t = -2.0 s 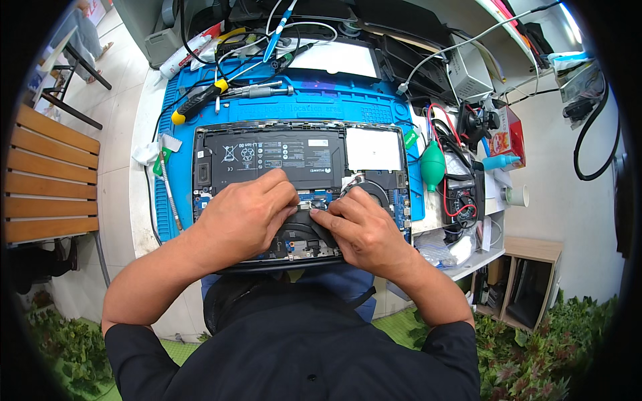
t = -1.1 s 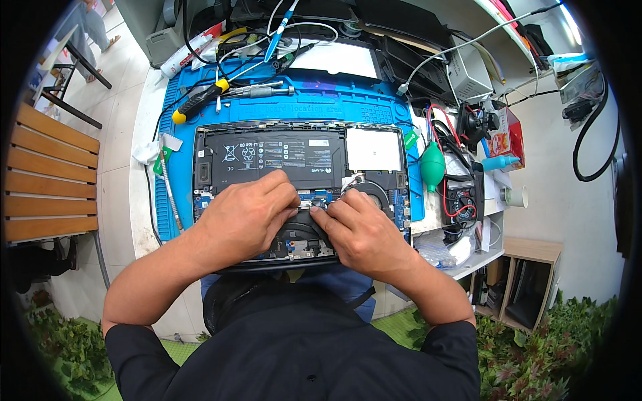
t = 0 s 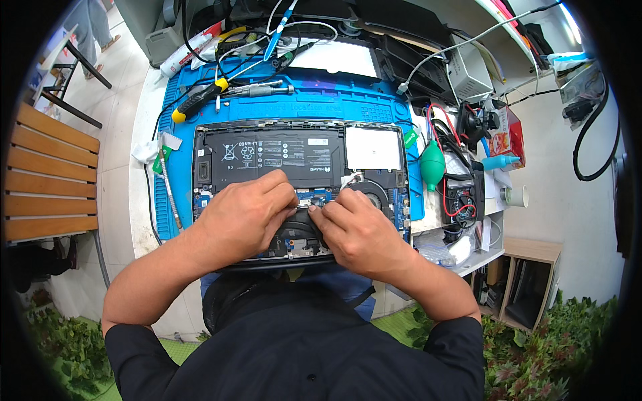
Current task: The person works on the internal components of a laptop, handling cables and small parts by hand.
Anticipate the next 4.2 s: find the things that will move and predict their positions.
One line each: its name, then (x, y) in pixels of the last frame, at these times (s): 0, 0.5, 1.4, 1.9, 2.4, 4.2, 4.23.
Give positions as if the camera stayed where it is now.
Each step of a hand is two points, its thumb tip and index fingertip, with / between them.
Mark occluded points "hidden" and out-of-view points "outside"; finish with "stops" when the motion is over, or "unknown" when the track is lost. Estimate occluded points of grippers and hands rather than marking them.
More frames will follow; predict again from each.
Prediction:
thin metal tweezers: (298, 207) (298, 207) (298, 206) (297, 205) (293, 202) (134, 104) (135, 110)
left hand: (285, 214)/(287, 206) (286, 213)/(287, 206) (285, 215)/(287, 206) (285, 212)/(286, 204) (290, 210)/(287, 200) (161, 104)/(167, 95) (156, 109)/(162, 100)
right hand: (329, 236)/(317, 209) (329, 234)/(317, 208) (327, 231)/(316, 210) (328, 233)/(316, 210) (329, 228)/(317, 213) (337, 236)/(333, 222) (338, 235)/(332, 221)

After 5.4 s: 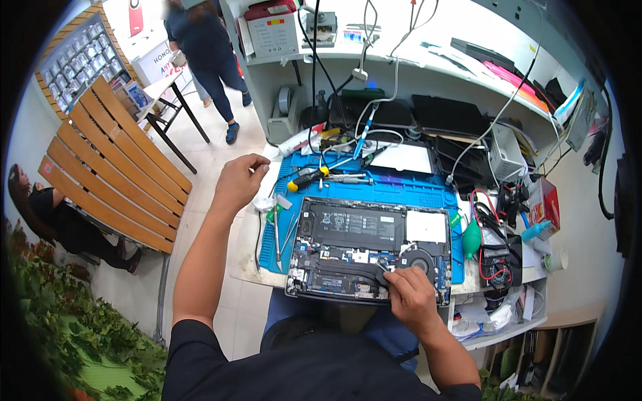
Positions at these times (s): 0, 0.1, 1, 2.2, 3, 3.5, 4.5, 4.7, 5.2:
small black tape strip: hidden (273, 159) (338, 223) (379, 252) (381, 252) (374, 256) hidden hidden hidden
left hand: (271, 170)/(269, 163) (276, 164)/(275, 158) (334, 222)/(334, 217) (369, 256)/(369, 249) (364, 257)/(361, 255) (366, 259)/(361, 255) (352, 270)/(365, 265) (353, 267)/(364, 261) (361, 284)/(377, 266)
right hand: (394, 284)/(388, 275) (394, 285)/(388, 275) (389, 290)/(388, 278) (387, 255)/(384, 263) (396, 259)/(395, 255) (393, 270)/(383, 260) (390, 281)/(384, 263) (391, 292)/(391, 275) (383, 293)/(382, 283)

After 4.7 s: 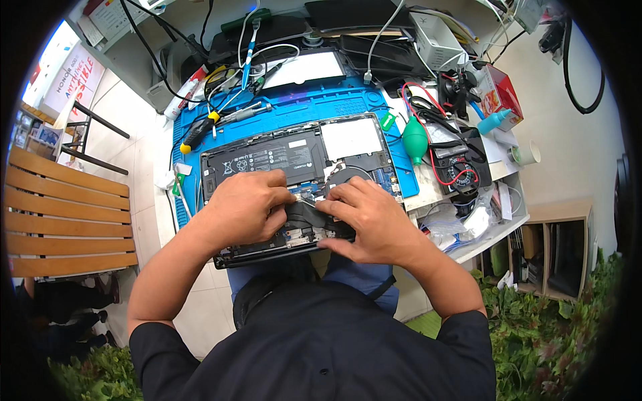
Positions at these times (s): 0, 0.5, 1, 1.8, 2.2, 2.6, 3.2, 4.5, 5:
left hand: (276, 213)/(288, 201) (292, 229)/(303, 203) (288, 229)/(286, 213) (294, 241)/(303, 212) (313, 269)/(305, 210) (327, 279)/(307, 204) (336, 292)/(319, 204) (225, 255)/(225, 245) (222, 239)/(220, 234)
right hand: (330, 228)/(322, 209) (322, 232)/(315, 221) (308, 221)/(318, 193) (326, 208)/(335, 196) (315, 244)/(316, 200) (320, 266)/(322, 199) (333, 268)/(331, 206) (253, 284)/(228, 281) (235, 230)/(234, 222)

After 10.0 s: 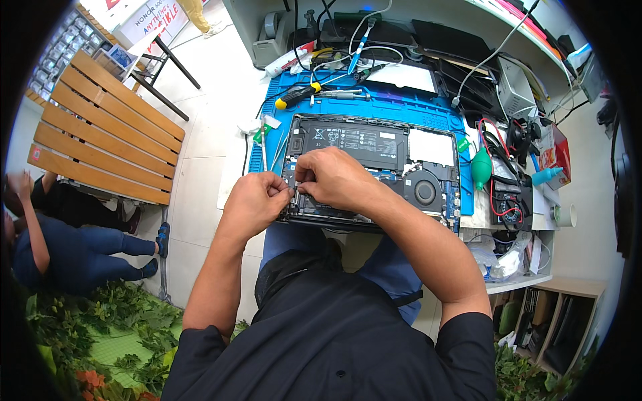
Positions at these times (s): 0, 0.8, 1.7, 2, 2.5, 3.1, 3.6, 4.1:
left hand: (288, 192)/(282, 195) (285, 205)/(290, 195) (279, 211)/(295, 197) stops
right hand: (303, 186)/(304, 180) (308, 188)/(299, 190) (321, 200)/(309, 197) (321, 200)/(308, 195) (320, 201)/(308, 194) (323, 210)/(305, 198) (320, 204)/(306, 193) (321, 210)/(307, 198)

